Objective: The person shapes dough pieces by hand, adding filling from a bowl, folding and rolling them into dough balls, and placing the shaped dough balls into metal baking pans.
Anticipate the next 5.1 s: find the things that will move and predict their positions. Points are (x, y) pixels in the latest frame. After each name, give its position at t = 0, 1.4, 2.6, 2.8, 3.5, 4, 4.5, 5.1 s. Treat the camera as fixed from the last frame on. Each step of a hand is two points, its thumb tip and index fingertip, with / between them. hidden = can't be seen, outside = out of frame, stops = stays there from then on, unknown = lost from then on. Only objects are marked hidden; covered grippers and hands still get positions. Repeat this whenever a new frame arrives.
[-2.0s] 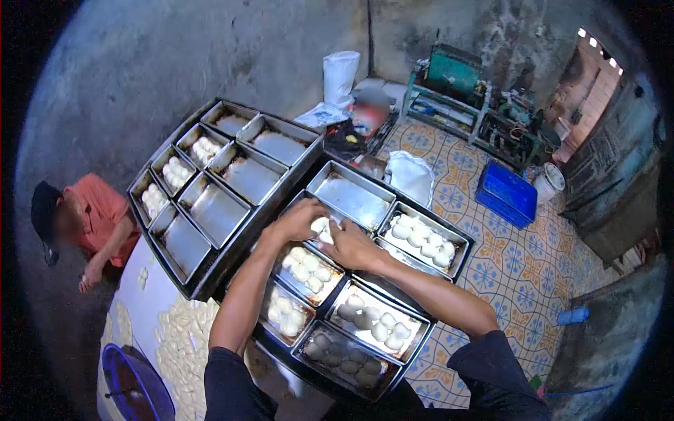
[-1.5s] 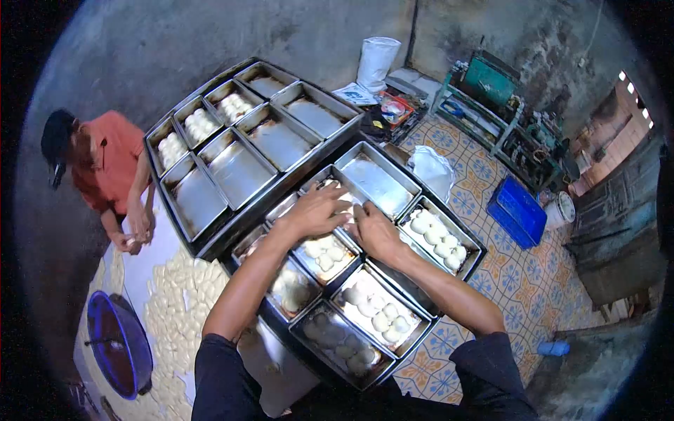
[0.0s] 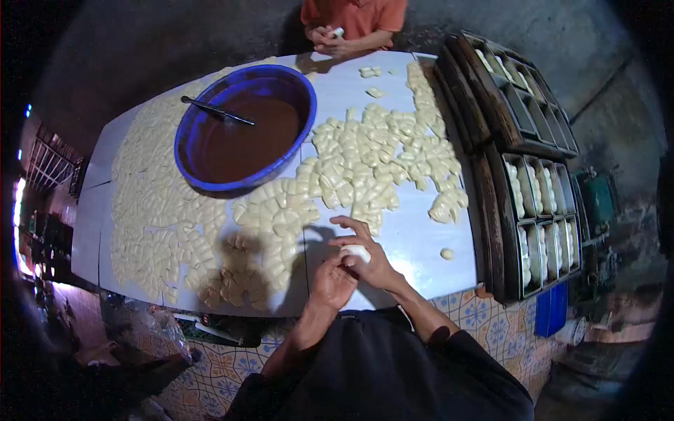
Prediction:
pale dough piece: (355, 254) (372, 262) (428, 213) (411, 232) (261, 127) (332, 199) (370, 257) (376, 250)
left hand: (337, 254)/(348, 244) (367, 256)/(369, 258) (396, 210)/(397, 190) (408, 229)/(406, 221) (266, 115)/(262, 129) (292, 171)/(327, 181) (368, 252)/(367, 244) (361, 251)/(354, 232)
right hand: (341, 259)/(331, 241) (374, 263)/(371, 252) (427, 221)/(431, 201) (410, 231)/(410, 220) (364, 206)/(354, 183) (347, 205)/(338, 199) (374, 251)/(370, 244) (382, 248)/(376, 234)

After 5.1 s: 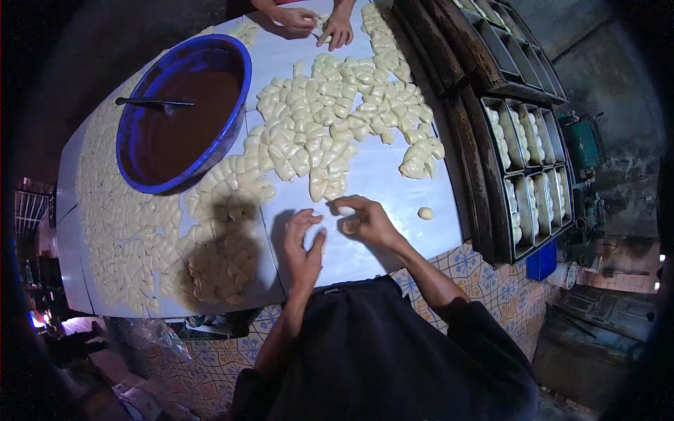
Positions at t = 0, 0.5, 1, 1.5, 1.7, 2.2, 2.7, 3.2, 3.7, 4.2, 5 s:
pale dough piece: hidden (314, 191) (239, 237) (330, 221) (324, 228) (220, 120) (295, 174) (339, 226) (363, 256) (369, 221) hidden
pale dough piece: hidden hidden hidden (377, 192) (377, 192) (377, 192) (377, 192) (377, 192) (377, 192) (376, 186) (307, 198)
left hand: (322, 230)/(310, 210) (318, 189)/(307, 187) (241, 238)/(235, 220) (327, 234)/(314, 208) (317, 227)/(312, 220) (197, 105)/(214, 111) (238, 155)/(275, 148) (332, 230)/(335, 220) (371, 252)/(366, 232) (315, 224)/(318, 216) (232, 211)/(286, 189)
right hand: (348, 221)/(339, 205) (321, 181)/(305, 165) (421, 172)/(422, 160) (332, 235)/(326, 216) (325, 211)/(312, 202) (325, 203)/(308, 149) (314, 171)/(296, 172) (343, 222)/(338, 211) (365, 257)/(351, 232) (376, 202)/(365, 191) (309, 229)/(293, 187)

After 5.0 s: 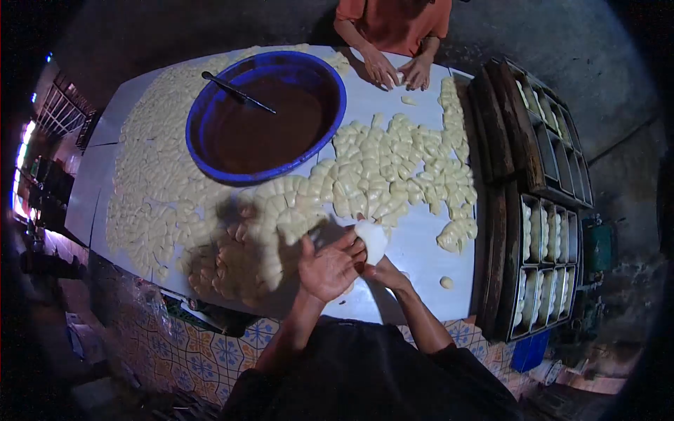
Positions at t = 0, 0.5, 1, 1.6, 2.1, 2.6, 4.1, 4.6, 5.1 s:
pale dough piece: (370, 241) (299, 150) (361, 238) (387, 280) (386, 285) (405, 265) hidden hidden hidden
pale dough piece: hidden hidden hidden hidden hidden hidden (358, 277) (286, 125) (329, 197)
left hand: (309, 230)/(361, 229) (296, 111)/(297, 130) (359, 244)/(341, 209) (383, 287)/(388, 270) (389, 285)/(386, 283) (387, 279)/(384, 256) (353, 272)/(353, 267) (293, 114)/(287, 127) (300, 167)/(320, 174)
right hand: (364, 267)/(354, 226) (383, 225)/(377, 198) (372, 241)/(368, 233) (396, 281)/(397, 275) (390, 280)/(388, 275) (406, 273)/(405, 250) (371, 264)/(357, 250) (364, 238)/(354, 196) (351, 219)/(344, 206)

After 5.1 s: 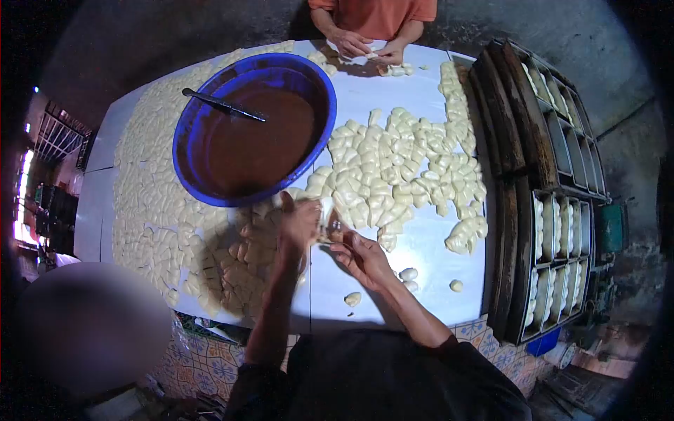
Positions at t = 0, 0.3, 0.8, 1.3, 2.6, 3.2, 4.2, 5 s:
pale dough piece: (325, 216) (351, 261) (396, 307) (412, 288) hidden hidden hidden hidden
pale dough piece: hidden hidden hidden hidden (389, 241) (470, 288) (345, 286) (375, 303)
left hand: (289, 191)/(313, 192) (353, 270)/(353, 256) (398, 305)/(394, 300) (367, 260)/(377, 246) (364, 273)/(357, 259) (369, 248)/(368, 236) (334, 281)/(337, 272) (368, 289)/(367, 302)
right hand: (351, 237)/(343, 222) (362, 278)/(359, 268) (399, 306)/(399, 292) (432, 285)/(439, 256) (385, 241)/(391, 242) (478, 284)/(481, 275) (370, 285)/(369, 266) (368, 314)/(371, 286)

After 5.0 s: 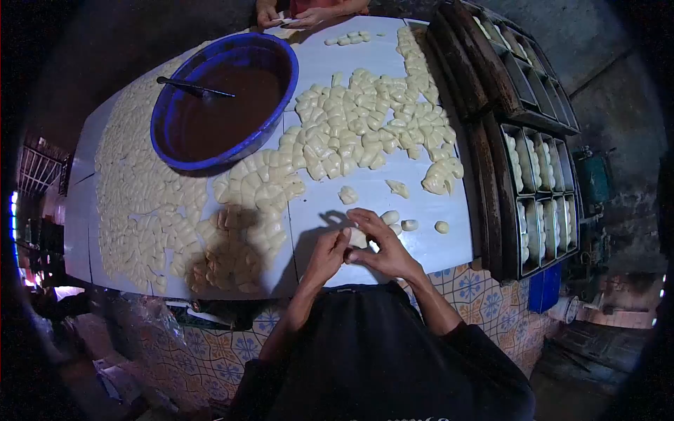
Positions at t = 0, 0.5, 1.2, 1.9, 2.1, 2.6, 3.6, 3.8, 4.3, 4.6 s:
pale dough piece: (348, 195) (348, 195) (348, 195) (347, 225) (355, 234) (360, 245) hidden hidden hidden hidden
pale dough piece: hidden hidden hidden hidden hidden hidden (332, 238) (329, 234) (352, 218) (344, 223)
left hand: (347, 225)/(350, 243) (348, 230)/(356, 241) (304, 213)/(316, 228) (344, 226)/(351, 237) (341, 227)/(351, 241) (349, 231)/(354, 249) (305, 209)/(335, 214) (298, 208)/(332, 193) (323, 217)/(324, 195) (339, 221)/(339, 215)
right hand: (351, 247)/(348, 215) (365, 248)/(363, 245) (393, 216)/(393, 202) (344, 244)/(340, 212) (350, 246)/(349, 212) (351, 248)/(352, 234) (369, 241)/(366, 221) (338, 247)/(333, 224) (348, 225)/(346, 210) (347, 221)/(343, 209)

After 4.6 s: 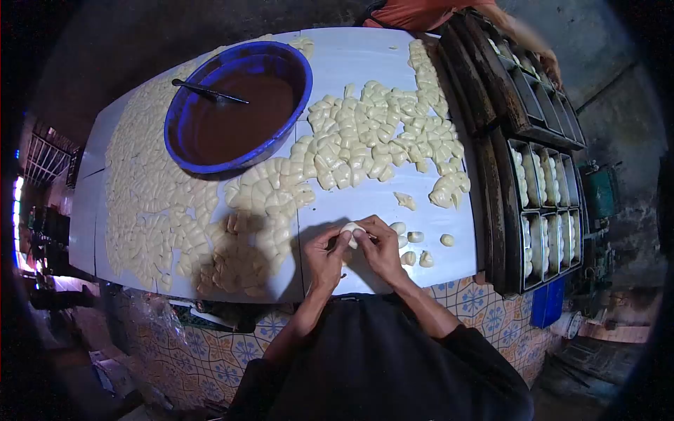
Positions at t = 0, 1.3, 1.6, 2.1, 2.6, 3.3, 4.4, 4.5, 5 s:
pale dough piece: (352, 233) (329, 190) (362, 220) (399, 261) (412, 228) hidden hidden hidden hidden
pale dough piece: (405, 200) (405, 200) (405, 200) (405, 200) (405, 200) (358, 221) (270, 133) (288, 150) (360, 222)
left hand: (348, 230)/(347, 224) (321, 196)/(319, 182) (356, 226)/(356, 212) (404, 261)/(403, 237) (357, 226)/(356, 222) (354, 233)/(347, 214) (256, 107)/(270, 129) (248, 125)/(272, 125) (351, 222)/(350, 214)
right hand: (355, 231)/(351, 219) (338, 197)/(337, 185) (366, 217)/(365, 209) (402, 259)/(389, 244) (413, 240)/(411, 219) (358, 224)/(356, 205) (339, 185)/(339, 165) (337, 180)/(329, 168) (364, 217)/(363, 205)

